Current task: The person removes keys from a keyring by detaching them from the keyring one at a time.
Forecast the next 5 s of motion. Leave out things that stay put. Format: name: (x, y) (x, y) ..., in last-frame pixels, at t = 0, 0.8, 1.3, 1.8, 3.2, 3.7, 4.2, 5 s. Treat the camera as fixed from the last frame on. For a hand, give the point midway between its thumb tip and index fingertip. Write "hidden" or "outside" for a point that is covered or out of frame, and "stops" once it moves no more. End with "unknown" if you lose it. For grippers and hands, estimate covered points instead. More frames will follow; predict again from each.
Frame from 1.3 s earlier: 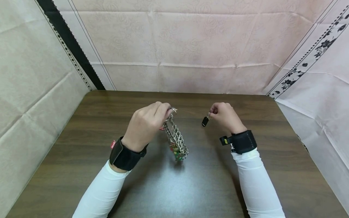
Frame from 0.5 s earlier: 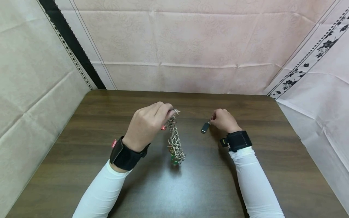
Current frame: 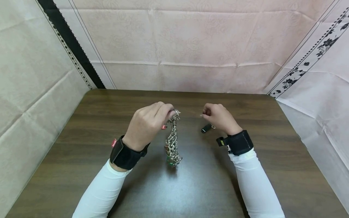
large metal keyring with many clips: (173, 142) (173, 139) (172, 138) (169, 138) (172, 133) (169, 130) (167, 128) (168, 128)
key with red tag: hidden hidden hidden hidden (182, 141) (182, 133) (179, 130) (180, 127)
left hand: (172, 111) (172, 109) (171, 109) (169, 109) (165, 106) (163, 103) stops
right hand: (201, 116) (184, 121) (181, 126) (172, 132) (189, 130) (184, 133) (183, 124) (185, 120)

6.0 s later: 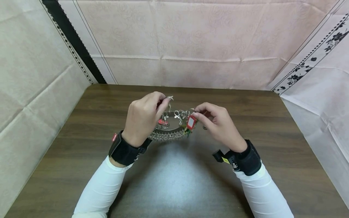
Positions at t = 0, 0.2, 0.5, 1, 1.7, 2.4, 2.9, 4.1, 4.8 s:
large metal keyring with many clips: (171, 126) (179, 127) (187, 129) (193, 132) (193, 136) (187, 138) (185, 138) (187, 136) (190, 138)
key with red tag: (191, 122) (194, 122) (197, 123) (202, 124) (202, 124) (196, 128) (193, 128) (193, 123) (197, 125)
left hand: (165, 99) (167, 101) (171, 105) (174, 110) (185, 135) (187, 116) (188, 119) (182, 111) (182, 112)
right hand: (193, 114) (197, 113) (200, 113) (203, 112) (203, 112) (196, 118) (194, 118) (191, 114) (195, 117)

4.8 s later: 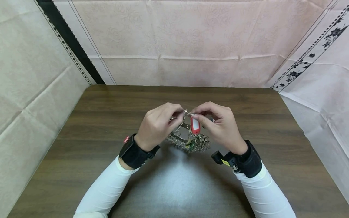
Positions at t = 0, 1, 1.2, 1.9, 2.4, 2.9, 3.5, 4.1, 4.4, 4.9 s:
large metal keyring with many clips: (188, 137) (191, 143) (190, 144) (189, 148) (186, 149) (182, 144) (188, 143) (193, 139) (193, 137) (193, 135)
key with red tag: (195, 124) (199, 125) (199, 125) (202, 127) (203, 122) hidden hidden hidden hidden (189, 116)
left hand: (180, 111) (183, 116) (183, 116) (190, 120) (187, 118) (181, 113) (183, 114) (186, 110) stops
right hand: (193, 116) (195, 115) (195, 116) (193, 117) (197, 106) (190, 120) (189, 117) (194, 115) stops

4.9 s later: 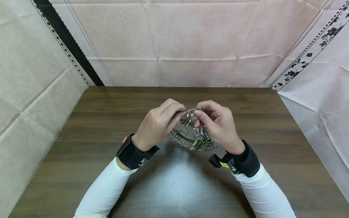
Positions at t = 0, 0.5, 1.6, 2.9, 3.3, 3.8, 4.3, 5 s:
large metal keyring with many clips: (191, 134) (191, 134) (192, 138) (194, 144) (194, 143) (193, 142) (193, 139) (189, 136)
left hand: (183, 111) (184, 112) (186, 114) (188, 120) (188, 120) (188, 118) (187, 116) (186, 115)
right hand: (194, 114) (196, 112) (194, 113) (191, 122) (193, 122) (195, 119) (195, 118) (194, 116)

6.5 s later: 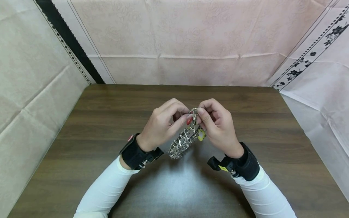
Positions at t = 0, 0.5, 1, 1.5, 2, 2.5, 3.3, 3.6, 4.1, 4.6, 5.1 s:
left hand: (188, 115) (187, 115) (187, 122) (187, 120) (187, 118) (187, 117) (188, 117) (188, 119) stops
right hand: (197, 112) (196, 114) (195, 122) (196, 120) (196, 118) (196, 115) (199, 113) stops

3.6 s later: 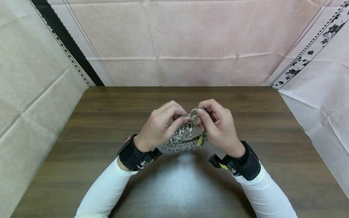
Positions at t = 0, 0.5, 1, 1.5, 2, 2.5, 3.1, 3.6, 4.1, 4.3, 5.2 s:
key with red tag: (188, 121) hidden hidden hidden (181, 115) (173, 111) (170, 114) (170, 118) stops
left hand: (186, 119) (187, 119) (187, 120) (188, 119) (180, 110) (172, 106) (170, 109) (170, 113) (168, 114) stops

